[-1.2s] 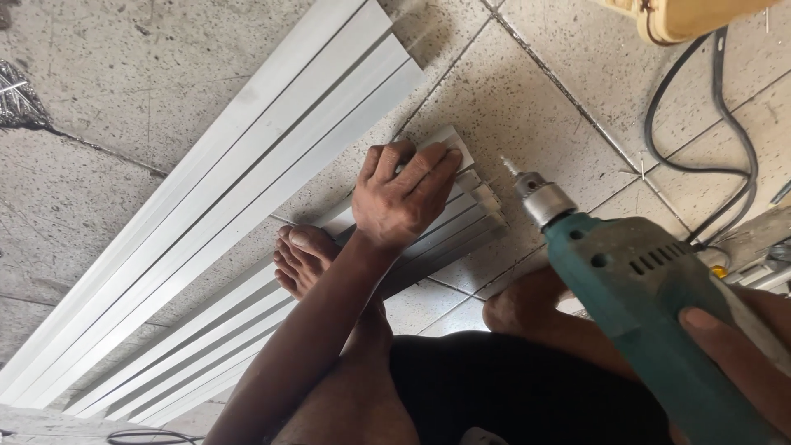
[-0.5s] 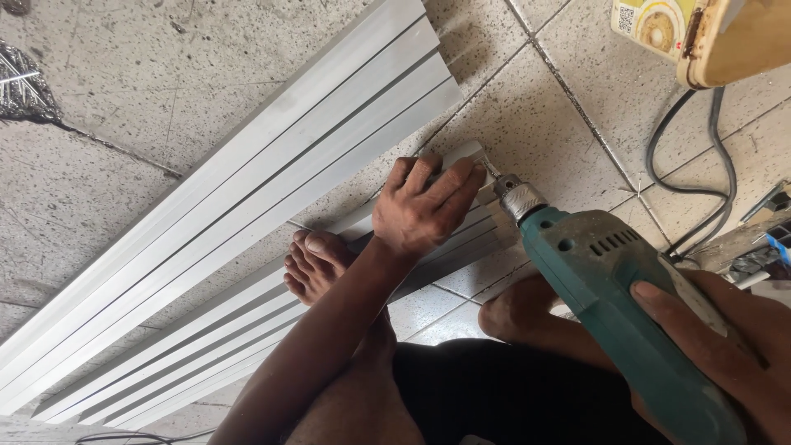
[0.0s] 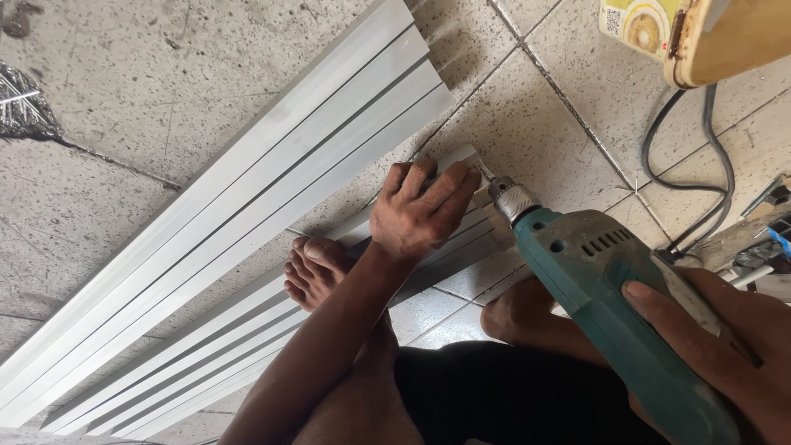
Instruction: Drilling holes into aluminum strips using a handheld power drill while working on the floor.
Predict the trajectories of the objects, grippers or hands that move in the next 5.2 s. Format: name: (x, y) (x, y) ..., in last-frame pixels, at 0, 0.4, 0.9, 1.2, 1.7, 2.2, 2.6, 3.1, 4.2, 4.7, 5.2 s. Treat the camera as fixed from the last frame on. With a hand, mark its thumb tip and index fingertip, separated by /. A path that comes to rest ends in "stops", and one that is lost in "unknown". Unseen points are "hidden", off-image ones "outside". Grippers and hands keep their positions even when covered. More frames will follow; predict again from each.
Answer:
teal power drill: (599, 283) (600, 283) (585, 294) (572, 295) (581, 294) (586, 287) (584, 287) (578, 286) (576, 288) (576, 284) (580, 280)
right hand: (635, 385)/(633, 279) (636, 388)/(635, 277) (611, 354)/(587, 286) (618, 328)/(561, 285) (677, 335)/(568, 282) (601, 372)/(580, 274) (535, 382)/(563, 274) (629, 359)/(567, 277) (649, 330)/(560, 274) (628, 331)/(563, 274) (567, 379)/(566, 267)

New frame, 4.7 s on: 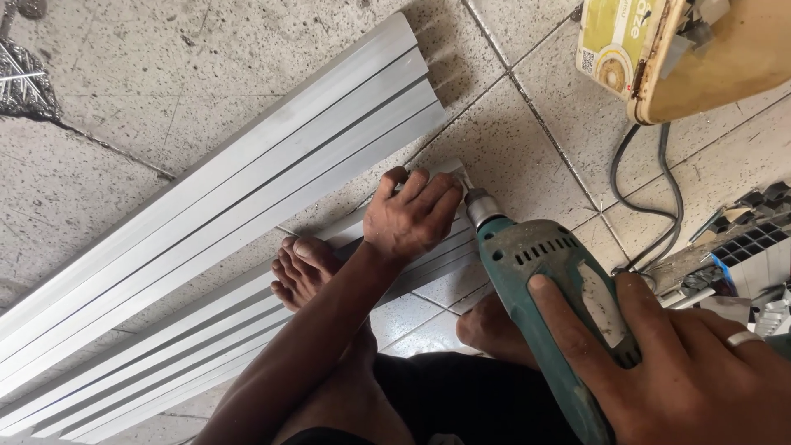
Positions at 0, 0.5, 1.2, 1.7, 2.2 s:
teal power drill: (551, 289) (556, 285) (560, 287) (556, 275) (631, 325)
right hand: (594, 333)/(541, 280) (541, 375)/(544, 273) outside/(553, 266) (591, 380)/(551, 257) (648, 425)/(649, 299)

